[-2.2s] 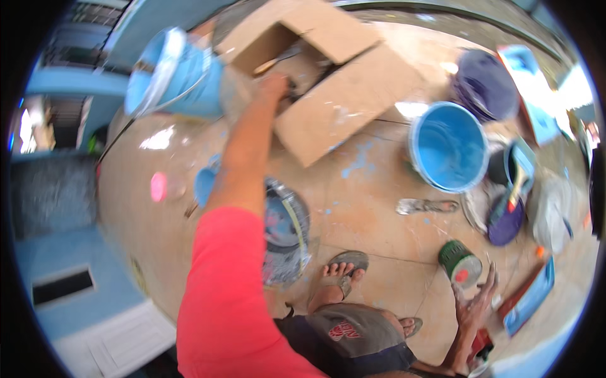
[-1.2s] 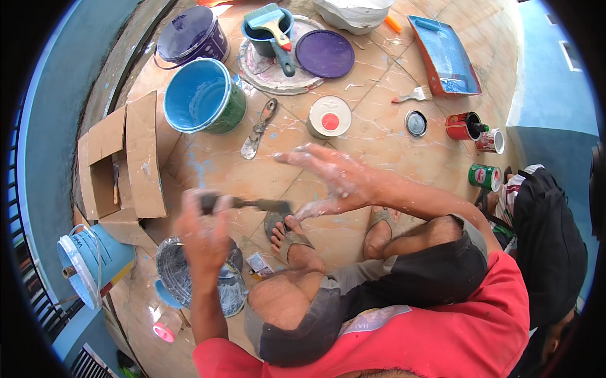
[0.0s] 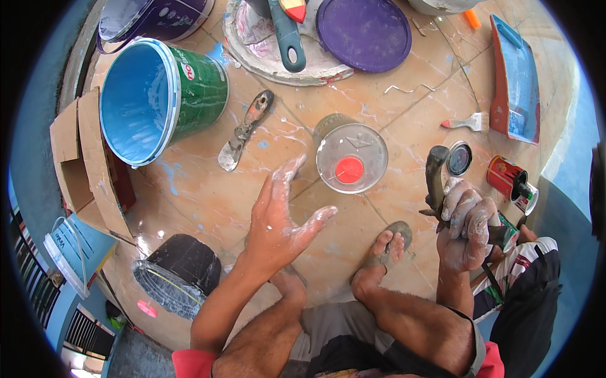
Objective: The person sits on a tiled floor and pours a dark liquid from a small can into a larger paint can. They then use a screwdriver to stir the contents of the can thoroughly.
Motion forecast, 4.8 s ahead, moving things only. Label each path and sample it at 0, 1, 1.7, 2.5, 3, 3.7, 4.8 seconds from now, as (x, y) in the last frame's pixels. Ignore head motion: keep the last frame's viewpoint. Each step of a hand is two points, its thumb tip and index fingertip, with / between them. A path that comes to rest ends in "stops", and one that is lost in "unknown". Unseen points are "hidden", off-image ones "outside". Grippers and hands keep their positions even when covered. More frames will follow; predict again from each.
dark green-handled pliers: (439, 192) (387, 275) (371, 229) (368, 283) (436, 240) (367, 258) (444, 220)
green thinner can with silver top and red cap: (349, 155) (350, 174) (354, 168) (352, 169) (354, 166) (351, 163) (326, 157)
left hand: (328, 213)/(298, 161) (355, 198)/(345, 139) (358, 193)/(344, 135) (357, 191)/(344, 137) (355, 191)/(349, 132) (359, 189)/(334, 132) (338, 188)/(320, 128)
right hand: (481, 223)/(467, 231) (410, 264)/(422, 256) (385, 199)/(401, 212) (408, 252)/(413, 248) (463, 227)/(459, 237) (403, 199)/(410, 215) (491, 168)/(515, 173)

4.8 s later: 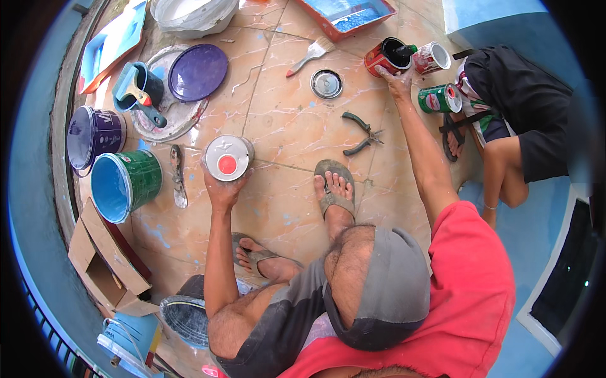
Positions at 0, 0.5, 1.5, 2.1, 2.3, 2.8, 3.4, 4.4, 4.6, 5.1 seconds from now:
green thinner can with silver top and red cap: (228, 158) (226, 161) (215, 188) (231, 186) (236, 181) (239, 177) (240, 176) (237, 179) (236, 175) (238, 174)
open red can of black paint: (387, 58) (388, 71) (270, 149) stops
green-handled stirring tool (screwdriver): (405, 51) (409, 62) (270, 140) stops
left hand: (251, 172)/(213, 144) (246, 177)/(212, 147) (243, 198)/(203, 174) (252, 199)/(206, 179) (253, 195)/(209, 176) (253, 195)/(213, 170) (252, 196)/(221, 160) (248, 194)/(235, 154) (248, 191)/(237, 150) (247, 187)/(239, 147)
right hand: (374, 66)/(404, 51) (372, 78)/(403, 67) (271, 169)/(281, 125) (298, 185)/(304, 150) (300, 184)/(304, 152) (298, 182)/(301, 153) stops

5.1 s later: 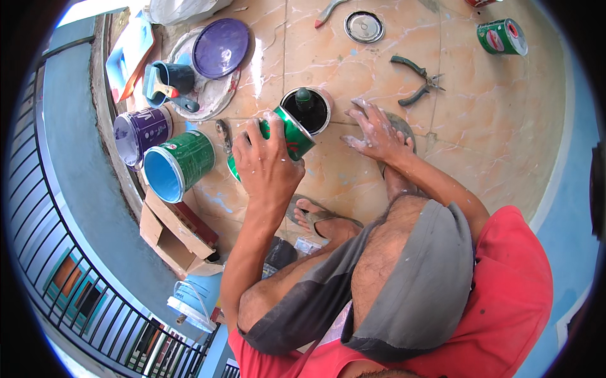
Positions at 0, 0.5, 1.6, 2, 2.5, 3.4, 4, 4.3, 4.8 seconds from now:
left hand: (291, 153)/(272, 115) (288, 154)/(272, 121) (291, 156)/(270, 116) (292, 153)/(272, 115) (309, 155)/(271, 110) (305, 163)/(262, 126) (302, 162)/(262, 128) stops

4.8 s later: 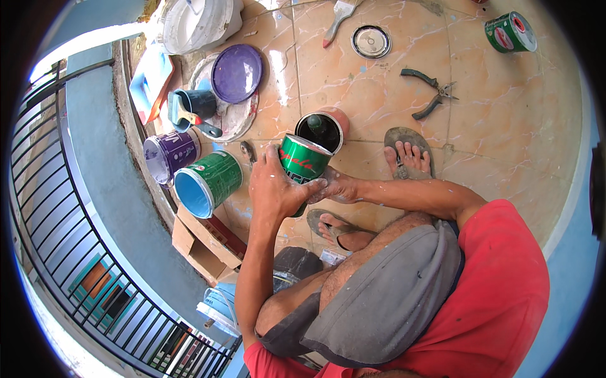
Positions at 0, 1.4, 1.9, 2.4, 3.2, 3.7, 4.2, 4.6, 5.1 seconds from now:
left hand: (319, 183)/(280, 153) (318, 184)/(278, 156) (319, 185)/(277, 156) (318, 183)/(278, 156) (320, 184)/(278, 157) (322, 184)/(281, 156) (322, 184)/(281, 154) (321, 189)/(280, 157) (322, 197)/(276, 164)
right hand: (310, 203)/(292, 173) (311, 204)/(292, 178) (313, 204)/(295, 183) (310, 203)/(293, 179) (311, 204)/(292, 173) (313, 202)/(295, 178) (317, 199)/(298, 178) (314, 207)/(296, 182) (316, 212)/(299, 189)

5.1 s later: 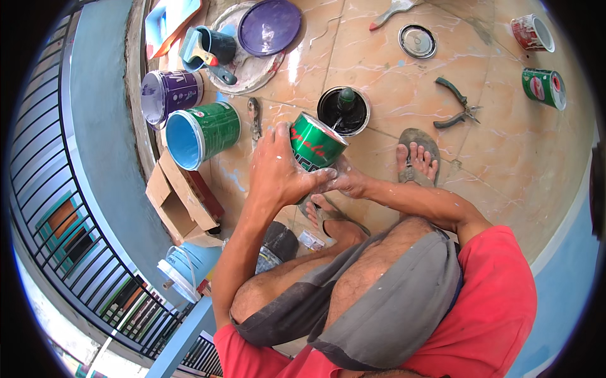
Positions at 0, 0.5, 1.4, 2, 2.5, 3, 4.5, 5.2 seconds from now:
green thinner can with silver top and red cap: (314, 146) (316, 142) (316, 141) (318, 140) (319, 138) (312, 145) (284, 148) (284, 148)
left hand: (328, 175)/(288, 128) (327, 174)/(288, 127) (327, 170)/(291, 127) (329, 171)/(290, 123) (328, 168)/(294, 122) (334, 166)/(292, 129) (352, 182)/(324, 169) (353, 180)/(329, 165)
right hand: (315, 190)/(303, 161) (316, 189)/(304, 158) (315, 187)/(304, 158) (315, 186)/(304, 155) (316, 184)/(304, 149) (358, 172)/(364, 143) (351, 101)/(352, 78) (364, 108)/(365, 86)

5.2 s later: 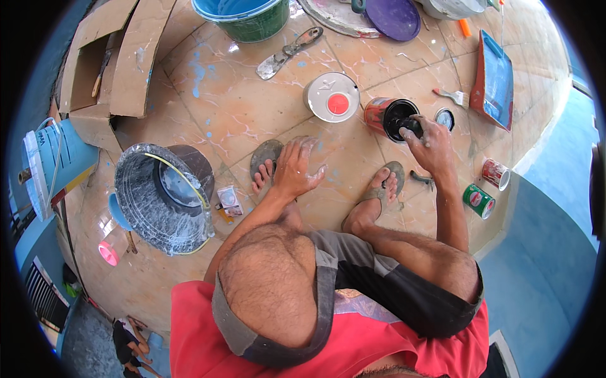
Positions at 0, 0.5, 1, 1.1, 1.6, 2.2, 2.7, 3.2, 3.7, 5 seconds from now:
right hand: (403, 130)/(411, 117) (409, 130)/(417, 115) (408, 132)/(417, 120) (403, 134)/(411, 122) (398, 128)/(409, 119) (403, 122)/(412, 114) (402, 129)/(412, 125) (398, 132)/(407, 130) (394, 126)/(402, 125) (396, 123)/(406, 121)

